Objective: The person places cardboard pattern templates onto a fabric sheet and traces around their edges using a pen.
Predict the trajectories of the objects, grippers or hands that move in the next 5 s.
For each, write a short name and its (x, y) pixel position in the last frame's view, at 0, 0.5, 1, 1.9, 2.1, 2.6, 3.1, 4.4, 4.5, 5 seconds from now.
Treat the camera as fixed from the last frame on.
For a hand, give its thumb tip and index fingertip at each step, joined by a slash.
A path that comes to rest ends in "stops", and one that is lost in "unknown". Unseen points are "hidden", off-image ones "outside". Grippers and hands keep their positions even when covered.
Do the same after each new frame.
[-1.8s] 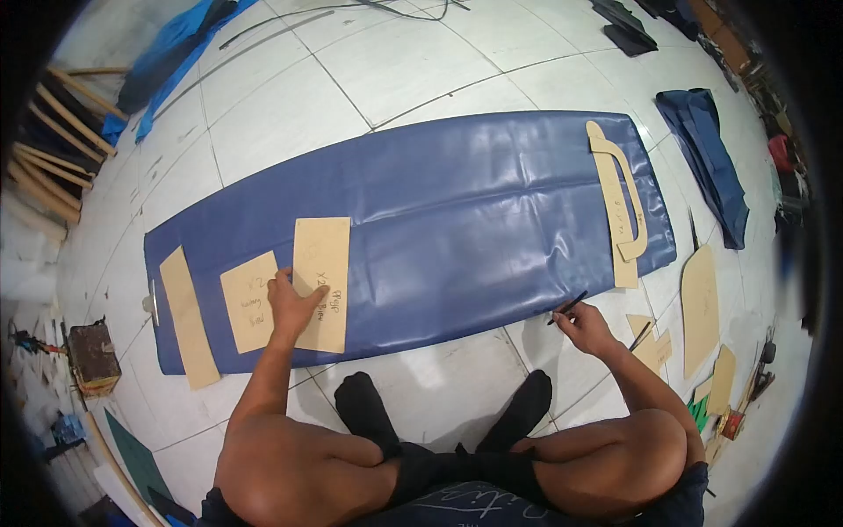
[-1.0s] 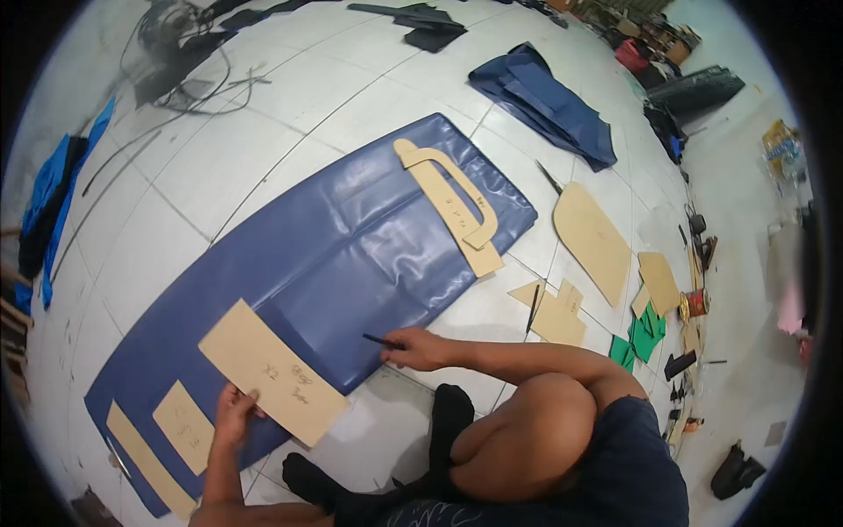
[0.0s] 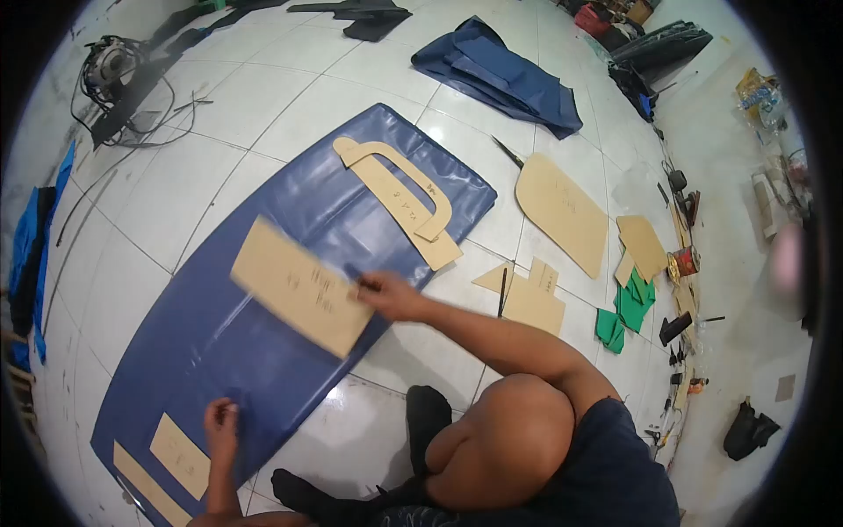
black pen: (362, 282) (455, 251) (399, 278) (217, 363) (237, 354) (270, 339) (257, 377) (262, 379) (259, 381) (327, 323)
long rectangular cardboard template marked X2: (303, 287) (391, 201) stops
rectangular cardboard template marked X1: (533, 307) (533, 307) (533, 307) (175, 349) (222, 415) (210, 404) stops
left hand: (234, 411)/(229, 404) (196, 445)/(181, 443) (194, 453)/(180, 455) (179, 433)/(178, 428) (187, 441)/(183, 435) (226, 435)/(202, 418) (219, 431)/(197, 414) stops
right hand: (349, 295)/(354, 294) (445, 253)/(456, 244) (554, 309)/(562, 323) (223, 360)/(203, 354) (255, 448)/(244, 442) (263, 347)/(267, 339) (256, 381)/(255, 373) (263, 381)/(265, 374) (262, 385)/(263, 375) (328, 332)/(328, 318)

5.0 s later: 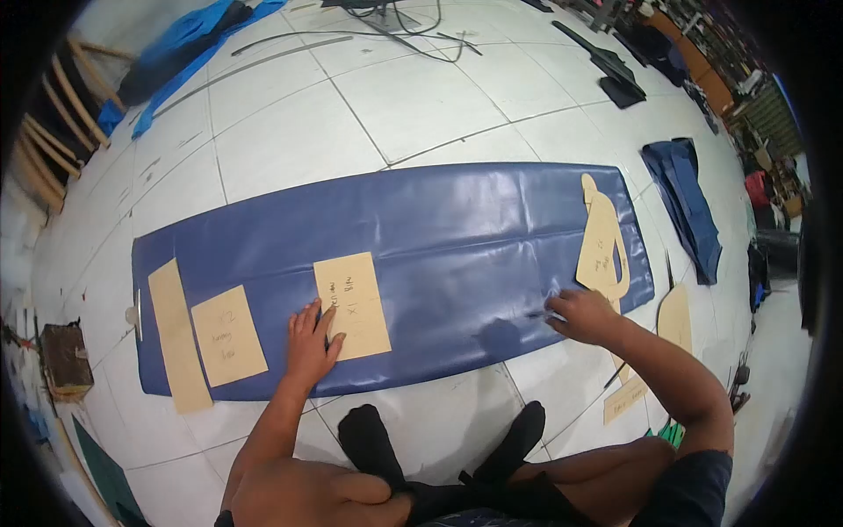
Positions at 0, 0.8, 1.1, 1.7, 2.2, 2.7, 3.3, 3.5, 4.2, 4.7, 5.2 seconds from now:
black pen: (552, 315) (610, 323) (619, 339) (619, 338) (624, 338) (682, 312) (624, 416) (603, 385) (443, 201) (393, 256) (389, 253)
rectangular cardboard template marked X1: (352, 306) (397, 233) (406, 218) (409, 218) (400, 286) (379, 326) (369, 328) stops
narrow cardboard strip template: (626, 398) (626, 398) (626, 398) (626, 398) (626, 398) (626, 398) (628, 393) (631, 397) (409, 219) stops
left hand: (340, 337)/(330, 310) (372, 258)/(380, 237) (383, 236)/(391, 215) (388, 236)/(396, 217) (407, 325)/(392, 302) (376, 367)/(365, 340) (376, 365)/(364, 338) (374, 370)/(363, 341) (385, 368)/(372, 341) stops
right hand: (550, 322)/(554, 311) (607, 334)/(613, 327) (614, 349)/(619, 346) (614, 347)/(620, 344) (617, 347)/(624, 342) (673, 317)/(677, 323) (612, 404)/(611, 420) (629, 415)/(631, 419) (440, 214)/(441, 207) (396, 263)/(401, 237) (387, 261)/(401, 233)

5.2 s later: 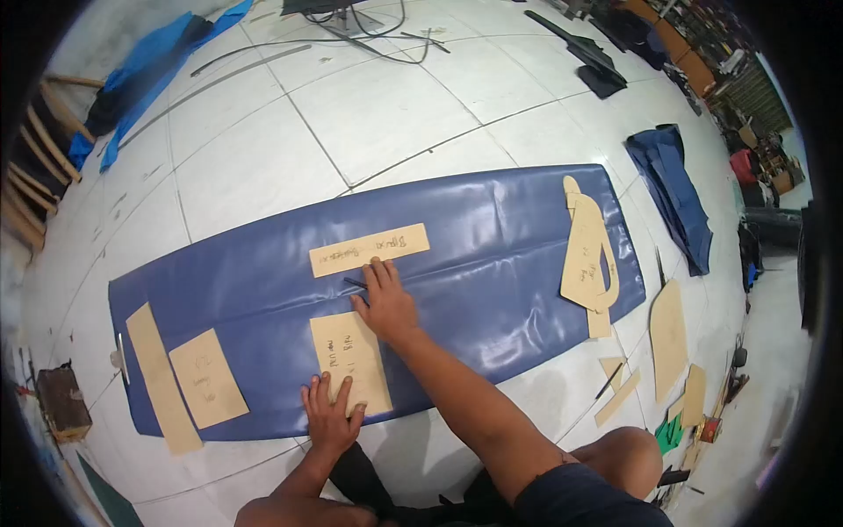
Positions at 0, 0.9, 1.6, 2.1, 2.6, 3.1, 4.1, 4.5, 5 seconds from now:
black pen: (356, 287) (454, 244) hidden hidden (647, 420) (609, 419) (619, 415) (622, 412) (626, 407)
narrow cardboard strip template: (370, 249) (431, 241) (617, 418) (635, 419) (652, 406) (616, 402) stops
left hand: (361, 405)/(345, 380) (352, 407)/(333, 384) (345, 406)/(327, 383) (348, 412)/(329, 389) (350, 419)/(336, 393) (363, 427)/(358, 404) stops
right hand: (354, 297)/(366, 265) (459, 255)/(464, 247) (613, 423)/(613, 426) (572, 494)/(572, 494) (580, 475)/(602, 455) (600, 415)/(610, 422) (608, 411)/(619, 417) (614, 406)/(620, 412) (618, 405)/(623, 410)

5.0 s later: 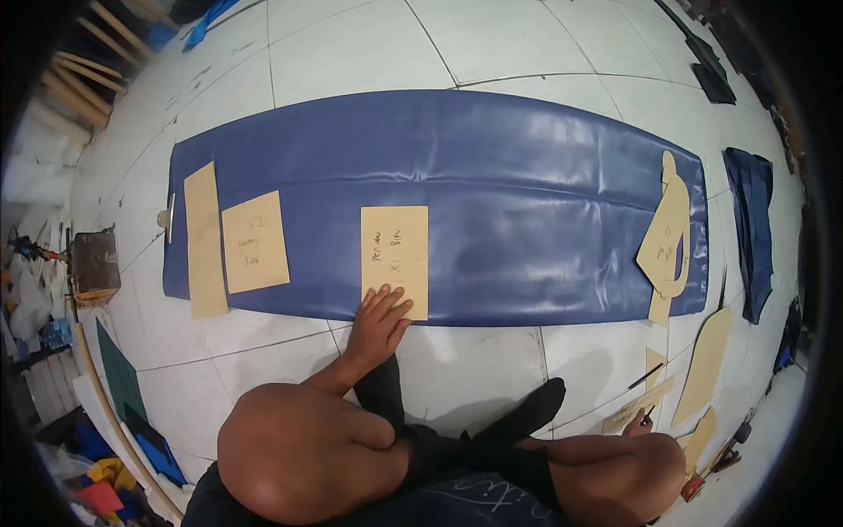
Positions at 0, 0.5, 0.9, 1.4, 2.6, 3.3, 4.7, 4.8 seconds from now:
black pen: (648, 414) (650, 413) (651, 413) (714, 377) (421, 246) (422, 243) (366, 268) (364, 272)
left hand: (407, 321)/(409, 302) (406, 322)/(410, 304) (406, 322)/(409, 304) (406, 321)/(410, 304) (406, 312)/(406, 293) (403, 314)/(402, 279) (400, 309)/(396, 287) (401, 311)/(397, 287)
right hand: (643, 407)/(644, 415) (645, 405)/(646, 415) (645, 406)/(646, 413) (711, 368)/(714, 374) (417, 259)/(426, 233) (418, 258)/(427, 237) (358, 284)/(369, 281) (354, 287)/(367, 284)

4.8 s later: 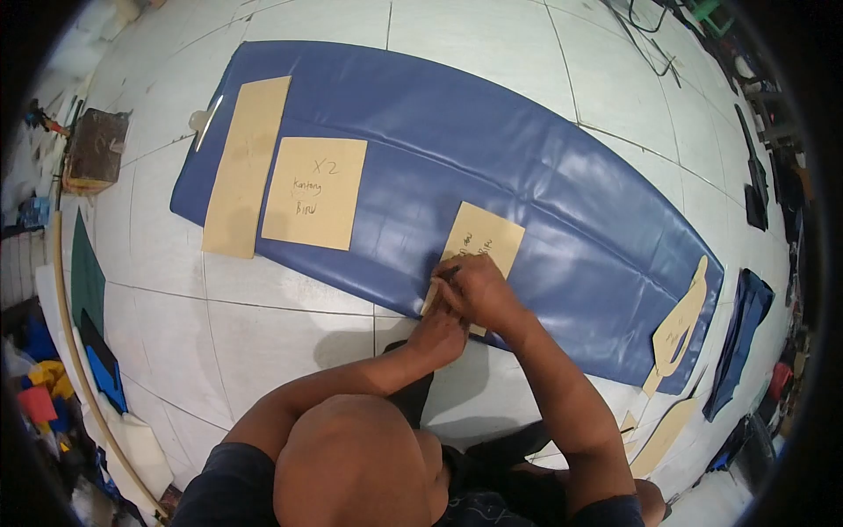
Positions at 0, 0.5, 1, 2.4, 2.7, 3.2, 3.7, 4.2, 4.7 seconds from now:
black pen: (450, 273) (460, 239) (481, 211) (514, 222) (516, 225) (537, 234) (555, 241) (552, 242) (477, 321)
left hand: (459, 320)/(464, 294) (464, 324)/(474, 295) (465, 324)/(475, 290) (475, 310)/(483, 264) (475, 313)/(486, 264) (472, 314)/(500, 257) (476, 316)/(508, 259) (475, 314)/(509, 260) (447, 295)/(507, 259)
right hand: (437, 286)/(445, 285) (450, 248)/(453, 244) (464, 218)/(469, 213) (499, 219)/(501, 214) (508, 225)/(510, 222) (531, 230)/(530, 228) (544, 236)/(542, 234) (542, 237)/(541, 234) (462, 327)/(460, 315)

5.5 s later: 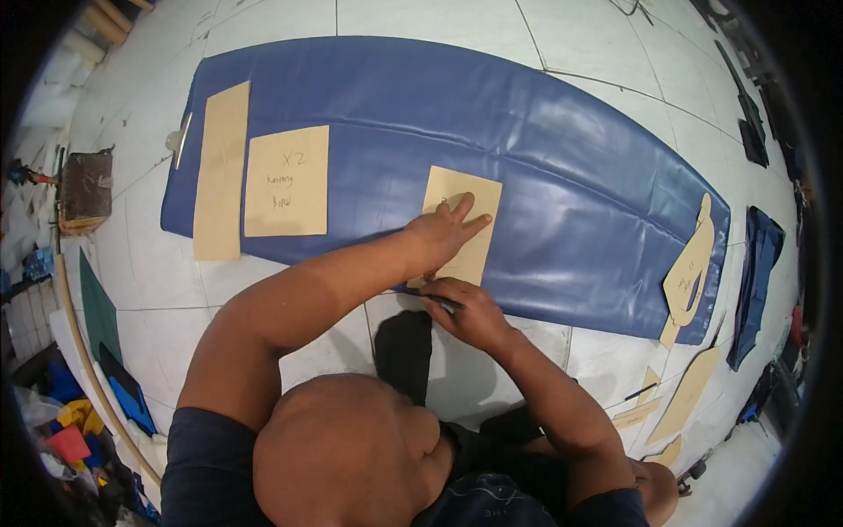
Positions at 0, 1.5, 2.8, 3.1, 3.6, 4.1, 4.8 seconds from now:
black pen: (432, 298) (498, 301) (675, 348) (678, 312) (633, 307) (602, 323) (638, 301)
rectangular cardboard template marked X1: (454, 231) (454, 231) (455, 234) (394, 217) (376, 218) (399, 208) (619, 282)
left hand: (423, 269)/(486, 218) (423, 273)/(487, 219) (437, 269)/(468, 222) (420, 239)/(410, 194) (380, 226)/(336, 178) (379, 197)/(387, 185) (524, 297)/(526, 276)
right hand: (430, 303)/(429, 291) (485, 308)/(487, 301) (663, 351)/(665, 348) (668, 314)/(668, 311) (631, 314)/(624, 304) (596, 339)/(596, 329) (629, 311)/(623, 300)

